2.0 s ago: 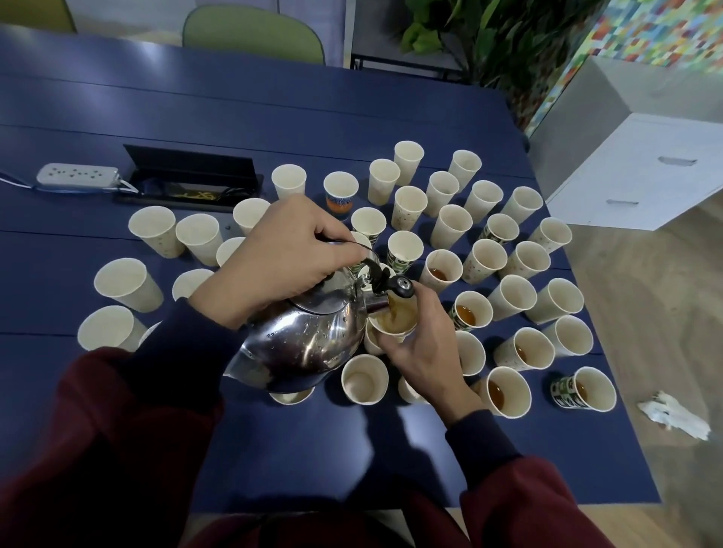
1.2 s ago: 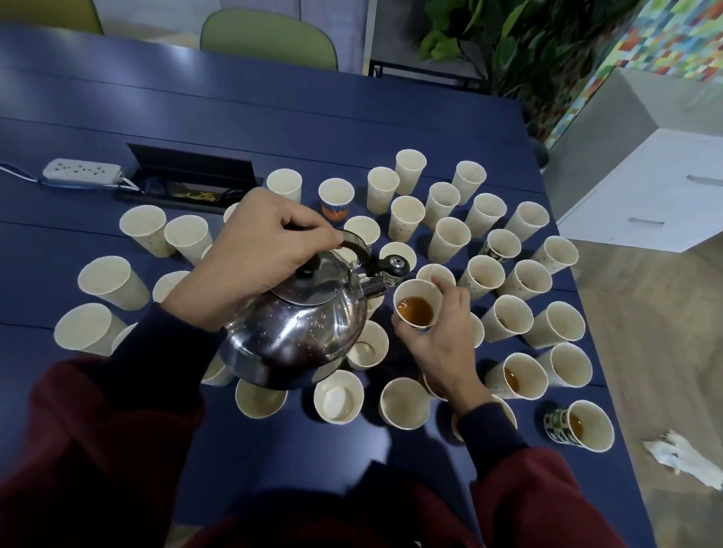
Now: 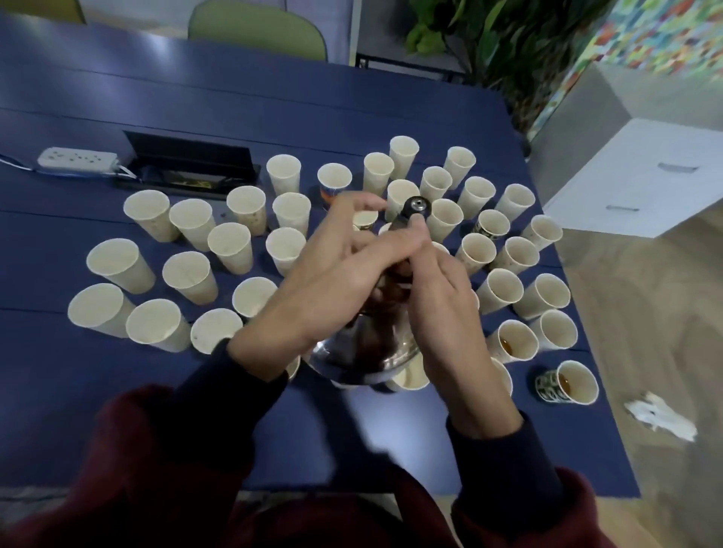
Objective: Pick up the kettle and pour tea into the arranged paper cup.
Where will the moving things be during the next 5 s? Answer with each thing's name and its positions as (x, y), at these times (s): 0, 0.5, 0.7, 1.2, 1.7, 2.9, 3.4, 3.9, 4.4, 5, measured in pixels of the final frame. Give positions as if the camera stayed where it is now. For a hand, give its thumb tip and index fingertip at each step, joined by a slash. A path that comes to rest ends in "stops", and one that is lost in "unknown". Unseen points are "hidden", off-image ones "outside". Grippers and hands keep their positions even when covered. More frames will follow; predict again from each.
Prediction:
steel kettle: (367, 328) (452, 383) (505, 397) (560, 443) (568, 454) (575, 463) (557, 441) (514, 367) (485, 328) (482, 310)
white paper cup: (409, 374) (409, 374) (409, 374) (409, 371) (417, 384) (419, 388) (413, 380) (393, 386) stops
white paper cup: (368, 320) (368, 320) (368, 320) (368, 320) (368, 320) (368, 320) (368, 320) (368, 320) (374, 315) (386, 306)
left hand: (425, 234)/(404, 227) (416, 300)/(410, 286) (376, 369)/(376, 349) (438, 393)/(397, 352) (433, 403)/(413, 367) (438, 406)/(421, 377) (436, 392)/(407, 366) (404, 370)/(380, 330) (387, 340)/(365, 303) (392, 326)/(386, 281)
right hand: (410, 223)/(375, 271) (502, 310)/(477, 333) (557, 330)/(529, 358) (582, 356)/(582, 398) (537, 375)/(545, 405) (524, 374)/(538, 407) (545, 368)/(550, 385) (549, 313)/(534, 310) (501, 237)/(495, 256) (468, 239)/(483, 244)

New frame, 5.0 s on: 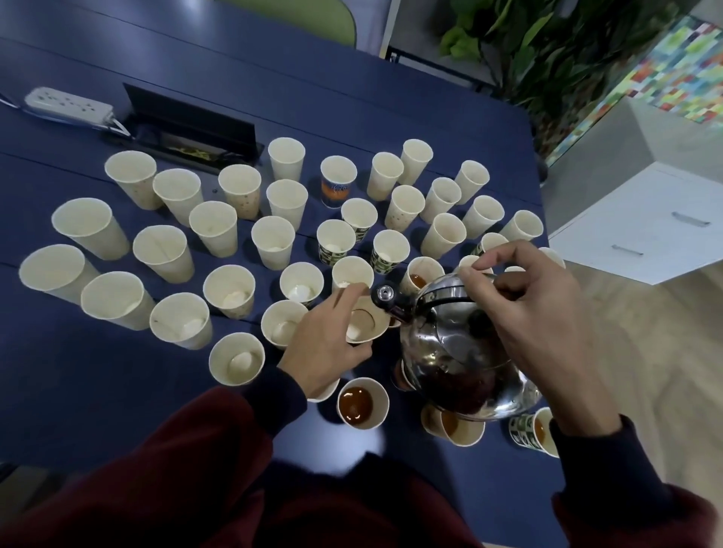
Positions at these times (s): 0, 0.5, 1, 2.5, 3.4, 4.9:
steel kettle: (465, 348) (458, 347) (455, 354) (455, 392) (440, 438) (422, 435)
white paper cup: (366, 320) (361, 320) (362, 324) (354, 329) stops
paper cup with dark print: (324, 390) (324, 390) (324, 390) (318, 375) (314, 394) (312, 387)
left hand: (370, 341)/(370, 293) (362, 340)/(363, 297) (364, 341)/(363, 299) (312, 405)/(316, 345) (333, 410)/(304, 371) (328, 411)/(304, 375)
right hand: (463, 267)/(479, 275) (448, 269)/(468, 275) (456, 272)/(476, 280) (477, 295)/(486, 300) (406, 349)/(426, 350) (390, 342)/(408, 355)

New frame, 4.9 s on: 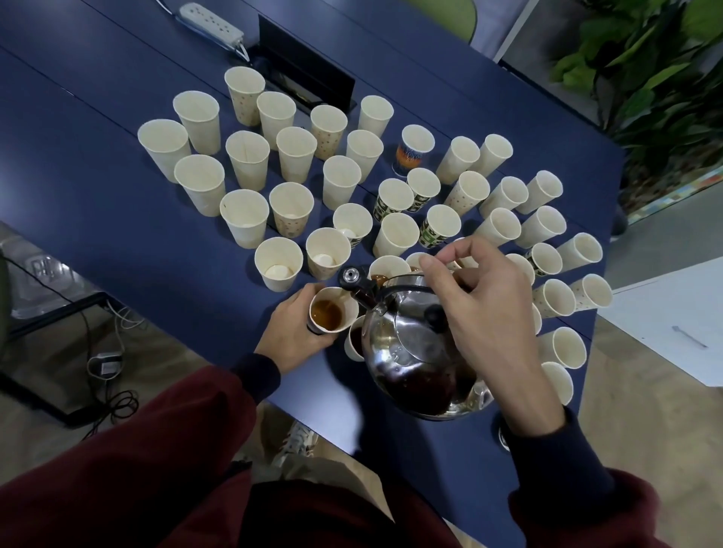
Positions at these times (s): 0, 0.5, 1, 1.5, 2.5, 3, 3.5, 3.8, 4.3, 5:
steel kettle: (426, 345) (438, 336) (478, 280) (486, 246) (468, 242) (472, 244) (475, 240) (514, 232) (550, 235) (557, 236)
white paper cup: (396, 234) (396, 234) (396, 234) (405, 230) (406, 217) (407, 216) (406, 220) (416, 204) stops
green patterned paper cup: (439, 225) (439, 225) (439, 225) (439, 225) (439, 225) (439, 225) (439, 225) (439, 225) (444, 224) (464, 210)
left hand: (340, 334)/(330, 295) (327, 341)/(314, 296) (376, 230)/(375, 208) (398, 248)/(405, 216) (406, 241)/(411, 211) (404, 245)/(410, 215) (398, 247)/(403, 219) (409, 215)/(412, 190) (433, 241)/(437, 204) (472, 227)/(471, 189)
right hand: (425, 255)/(438, 272) (479, 240)/(483, 256) (525, 192)/(531, 209) (519, 172)/(529, 185) (495, 172)/(505, 185) (493, 172)/(502, 186) (536, 172)/(531, 190) (560, 176)/(559, 180) (606, 184)/(602, 178) (578, 163)/(586, 199)

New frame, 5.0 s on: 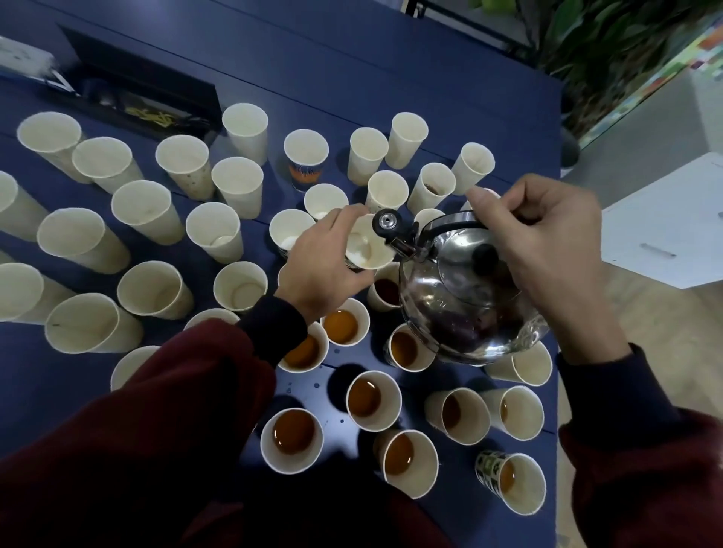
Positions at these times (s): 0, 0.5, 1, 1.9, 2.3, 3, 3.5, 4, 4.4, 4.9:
steel kettle: (471, 288) (473, 294) (474, 297) (469, 277) (483, 261) (496, 260) (465, 332) (360, 389) (289, 342) (301, 364)
green patterned paper cup: (368, 242) (370, 253) (372, 252) (360, 253) (353, 254) stops
white paper cup with small print: (386, 192) (386, 192) (386, 192) (386, 192) (386, 192) (394, 178) (340, 230) (276, 293) (249, 263) (269, 265)
left hand: (381, 266)/(368, 218) (375, 276)/(366, 226) (383, 276)/(368, 226) (362, 275)/(350, 230) (383, 220)/(366, 187) (401, 198)/(394, 155) (360, 263)/(340, 200) (288, 326)/(284, 267) (251, 296)/(260, 232) (279, 300)/(279, 237)
right hand: (476, 184)/(498, 229) (464, 190)/(493, 230) (465, 193)/(496, 238) (505, 177)/(512, 227) (529, 166)/(530, 212) (536, 172)/(540, 219) (527, 199)/(540, 265) (356, 240)/(399, 308) (292, 192)/(324, 258) (314, 202)/(342, 270)

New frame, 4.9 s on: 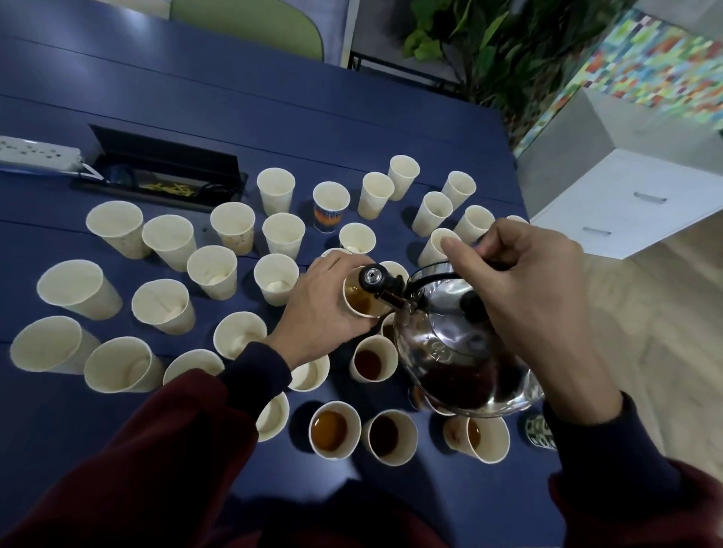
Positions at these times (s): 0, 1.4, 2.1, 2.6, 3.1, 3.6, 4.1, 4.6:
steel kettle: (463, 341) (516, 216) (525, 197) (545, 254) (540, 329) (543, 339) (528, 314) (521, 240)
white paper cup with small print: (366, 292) (405, 236) stops
white paper cup: (401, 176) (401, 176) (425, 159) (429, 252) (414, 305) (413, 309) (411, 275) (402, 164)
left hand: (385, 316)/(375, 268) (430, 196)/(404, 176) (436, 173)/(425, 145) (455, 266)/(436, 229) (434, 329)/(424, 278) (434, 335)/(420, 282) (434, 296)/(421, 251) (420, 173)/(400, 148)
right hand: (447, 236)/(479, 274) (547, 154)/(549, 170) (547, 137)/(549, 154) (541, 184)/(564, 211) (515, 252)/(547, 275) (517, 250)/(546, 279) (544, 214)/(563, 252) (559, 169)/(569, 196)

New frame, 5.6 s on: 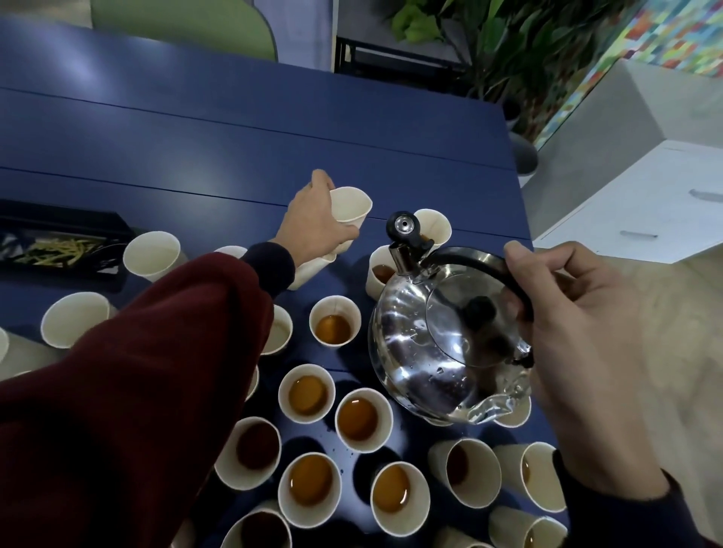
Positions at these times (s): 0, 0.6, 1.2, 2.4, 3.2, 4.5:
steel kettle: (450, 339) (442, 350) (450, 373) outside outside (382, 385)
white paper cup: (348, 211) (347, 239) stops
white paper cup: (311, 269) (324, 254) (310, 256) (49, 505) (105, 452) (298, 254)
left hand: (353, 231)/(331, 197) (346, 279)/(320, 218) (320, 280)/(300, 244) (140, 500)/(127, 413) (189, 448)/(167, 373) (309, 269)/(287, 233)
right hand: (517, 240)/(517, 278) (501, 254)/(503, 294) (514, 255)/(519, 307) (23, 496)/outside (168, 440)/(236, 522) (400, 310)/(409, 285)

